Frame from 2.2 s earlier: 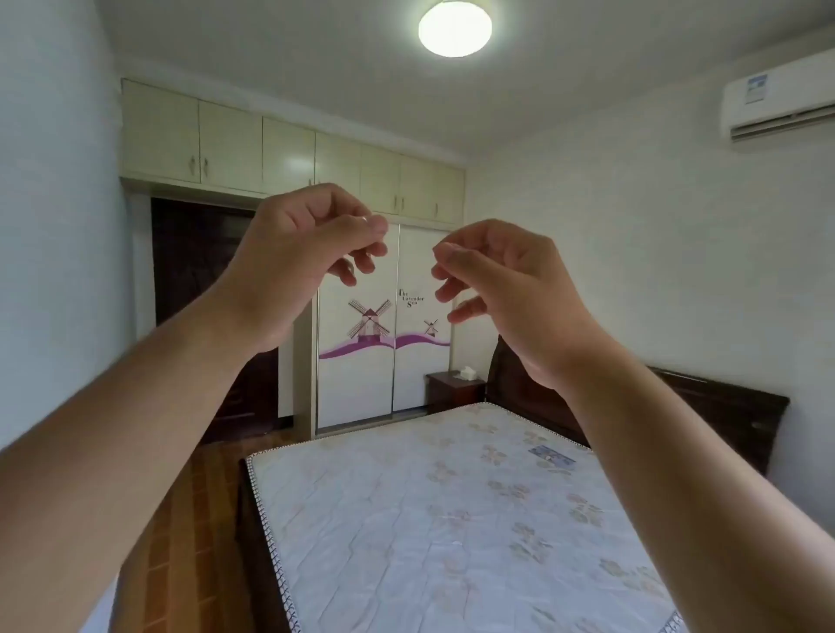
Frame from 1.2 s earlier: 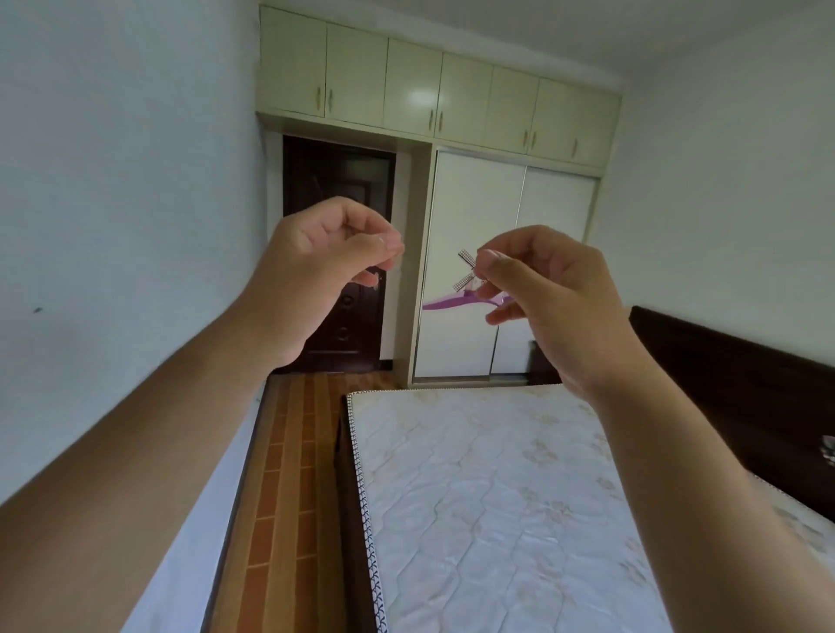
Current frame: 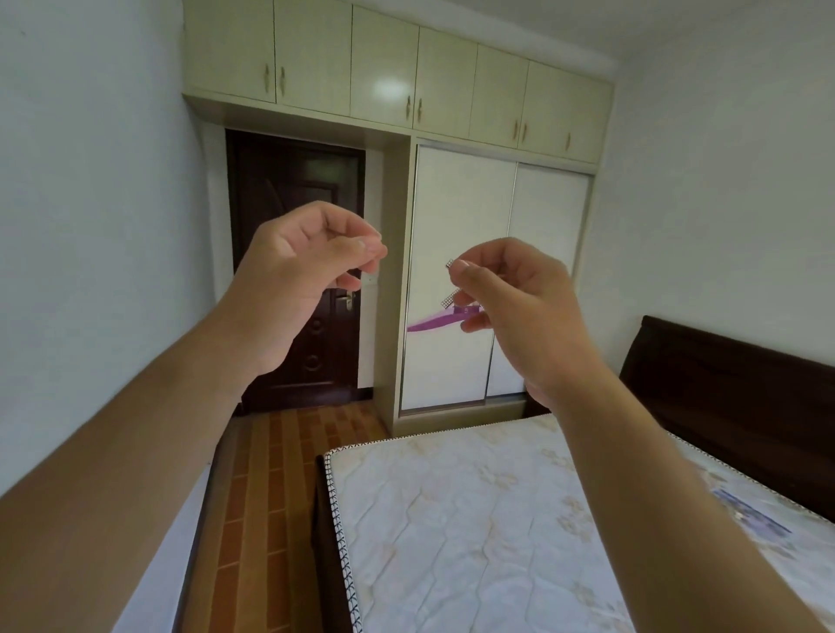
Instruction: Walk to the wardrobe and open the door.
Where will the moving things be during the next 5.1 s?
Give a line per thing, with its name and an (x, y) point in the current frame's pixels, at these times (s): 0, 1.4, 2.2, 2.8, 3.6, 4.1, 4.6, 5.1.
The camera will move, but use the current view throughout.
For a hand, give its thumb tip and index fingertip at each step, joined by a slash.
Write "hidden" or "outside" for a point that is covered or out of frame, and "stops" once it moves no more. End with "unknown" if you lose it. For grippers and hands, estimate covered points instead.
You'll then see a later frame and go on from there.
left hand: (368, 233)/(378, 234) (329, 230)/(333, 231) (319, 224)/(323, 225) (309, 223)/(313, 223) (337, 234)/(342, 235) (356, 236)/(359, 236) (383, 240)/(386, 240) (413, 243)/(416, 242)
right hand: (458, 257)/(455, 264) (360, 239)/(360, 240) (347, 229)/(346, 230) (335, 226)/(334, 227) (358, 235)/(358, 236) (375, 239)/(374, 239) (401, 245)/(400, 246) (429, 246)/(429, 246)

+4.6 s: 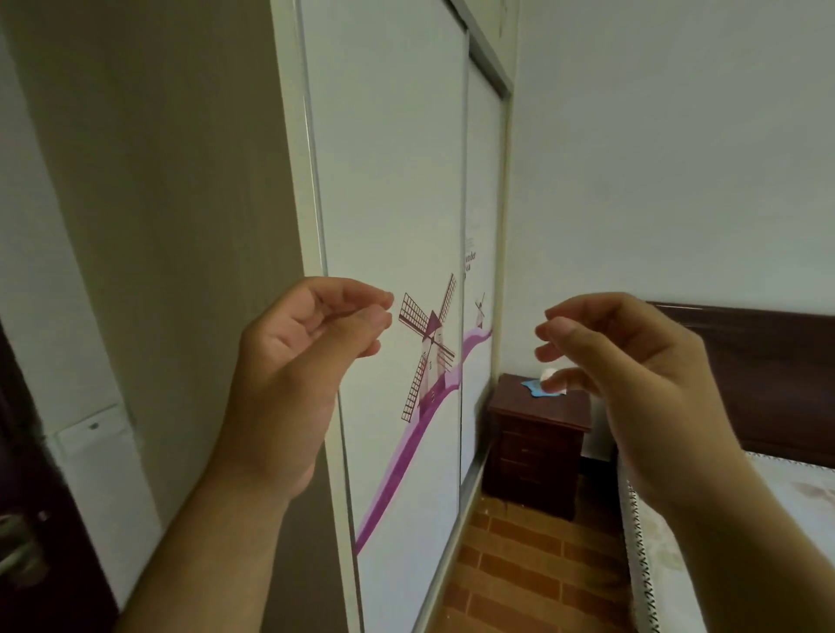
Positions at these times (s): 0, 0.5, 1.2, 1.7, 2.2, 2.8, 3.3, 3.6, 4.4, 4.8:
white sliding wardrobe door with large windmill print: (402, 300) (402, 300) (402, 300) (402, 300) (402, 300) (402, 300) (402, 300) (402, 300) (377, 249) (378, 250)
left hand: (372, 310)/(386, 298) (448, 265)/(447, 257) (491, 243)/(490, 239) (510, 234)/(508, 232) (494, 231)/(491, 229) (494, 221)/(490, 218) (476, 212)/(474, 200) (473, 208)/(470, 189) (467, 210)/(465, 186) (465, 210)/(464, 188)
right hand: (559, 319)/(549, 322) (523, 269)/(515, 268) (532, 250)/(529, 249) (543, 242)/(539, 241) (520, 238)/(518, 238) (508, 236)/(507, 236) (481, 236)/(479, 236) (466, 243)/(467, 242) (459, 247)/(453, 254) (459, 247)/(454, 253)

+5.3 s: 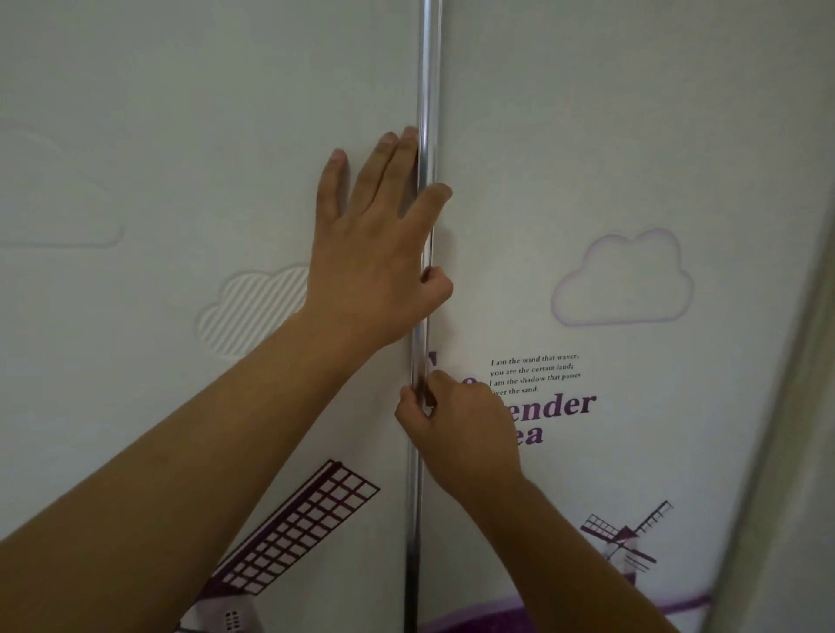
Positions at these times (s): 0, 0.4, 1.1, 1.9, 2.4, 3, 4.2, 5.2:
white sliding wardrobe door with large windmill print: (189, 339) (222, 335) (311, 323) (323, 325) (328, 326) (340, 318) (352, 310) (360, 307)
left hand: (432, 261)/(433, 182) (482, 264)/(483, 168) (551, 266)/(554, 165) (548, 263)/(561, 161) (550, 261)/(561, 164) (551, 262)/(564, 168) (553, 263)/(571, 177) (558, 259)/(565, 181)
right hand: (404, 378)/(422, 400) (452, 375)/(470, 395) (522, 371)/(543, 392) (518, 373)/(539, 396) (518, 376)/(539, 396) (519, 375)/(534, 393) (524, 372)/(543, 395) (526, 369)/(536, 390)

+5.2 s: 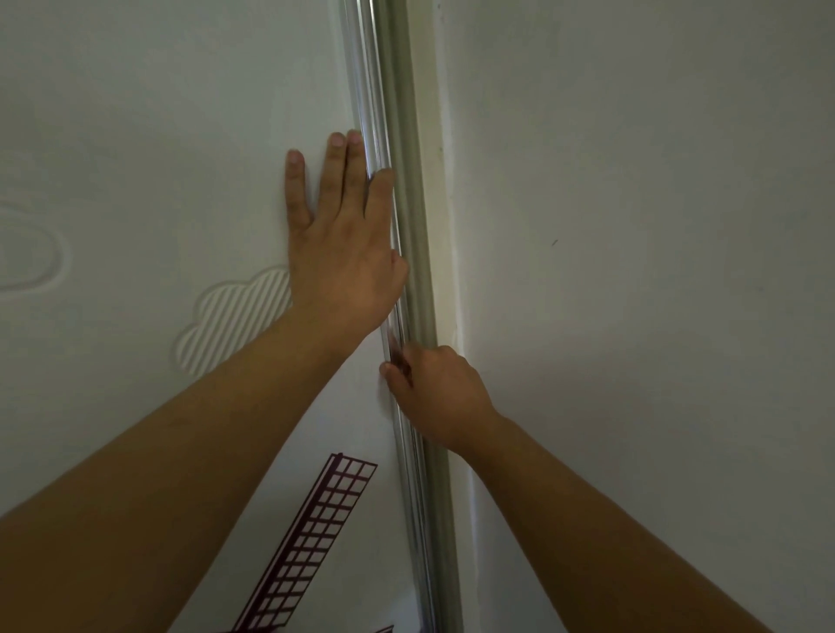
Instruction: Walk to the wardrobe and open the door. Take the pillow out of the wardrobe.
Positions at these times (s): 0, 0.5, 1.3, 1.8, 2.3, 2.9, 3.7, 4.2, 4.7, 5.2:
white sliding wardrobe door with large windmill print: (176, 339) (177, 337) (132, 356) outside stops
left hand: (388, 240)/(375, 161) (393, 241)/(374, 163) (385, 253)/(368, 161) (172, 260)/(126, 130) unknown
right hand: (386, 354)/(400, 372) (387, 352)/(407, 373) (382, 353)/(399, 381) (218, 324)/(252, 358) unknown

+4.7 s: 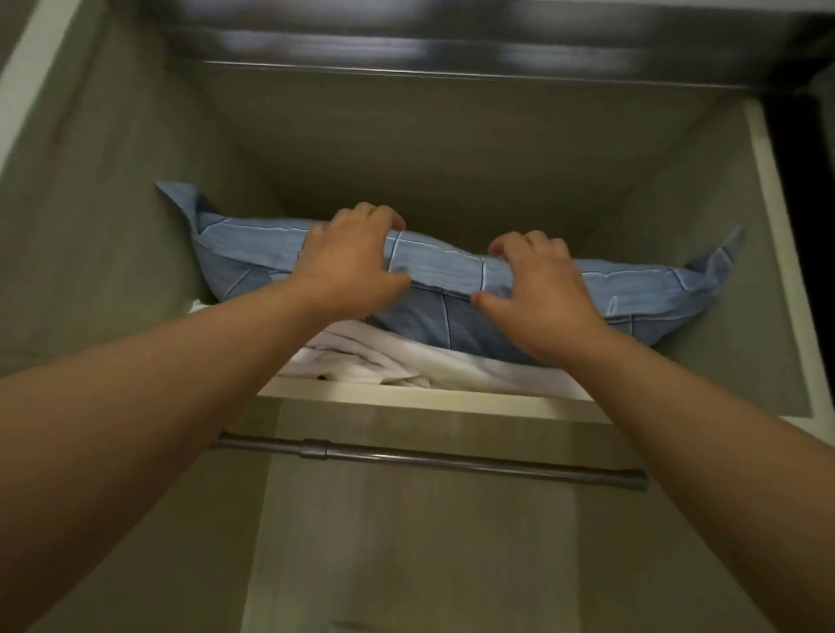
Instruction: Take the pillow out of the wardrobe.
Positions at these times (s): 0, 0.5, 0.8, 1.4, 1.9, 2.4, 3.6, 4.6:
left hand: (408, 268)/(400, 217) (412, 303)/(414, 229) (413, 318)/(416, 240) (417, 302)/(398, 258) (417, 315)/(404, 271) (395, 278)/(399, 264) (361, 204)/(356, 177) (268, 184)/(149, 110)
right hand: (476, 288)/(491, 249) (447, 315)/(469, 259) (449, 318)/(470, 263) (459, 311)/(471, 270) (455, 320)/(470, 291) (483, 295)/(475, 285) (517, 194)/(522, 175) (687, 188)/outside

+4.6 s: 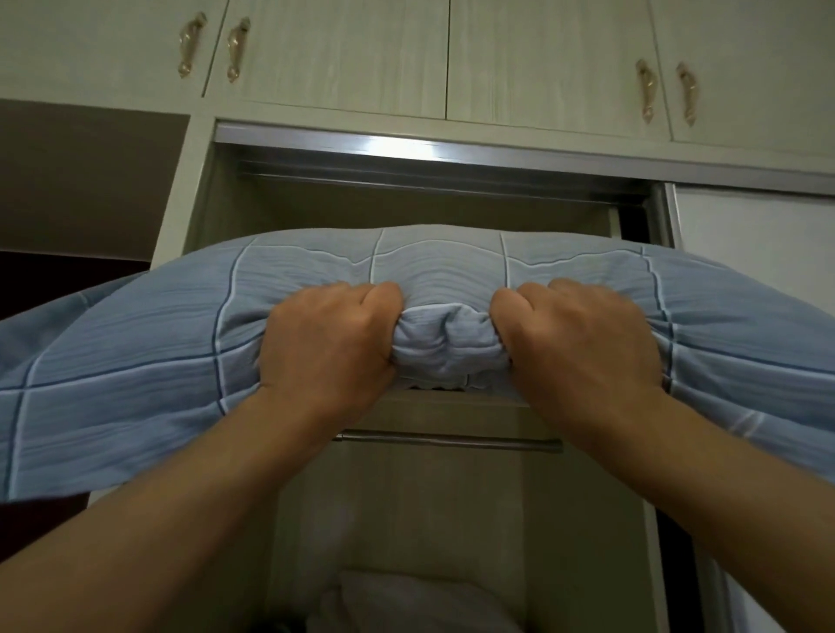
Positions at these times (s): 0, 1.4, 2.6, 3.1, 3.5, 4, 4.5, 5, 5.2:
left hand: (386, 332)/(368, 326) (395, 449)/(351, 471) unknown
right hand: (510, 340)/(527, 330) (625, 440)/(678, 491) outside unknown

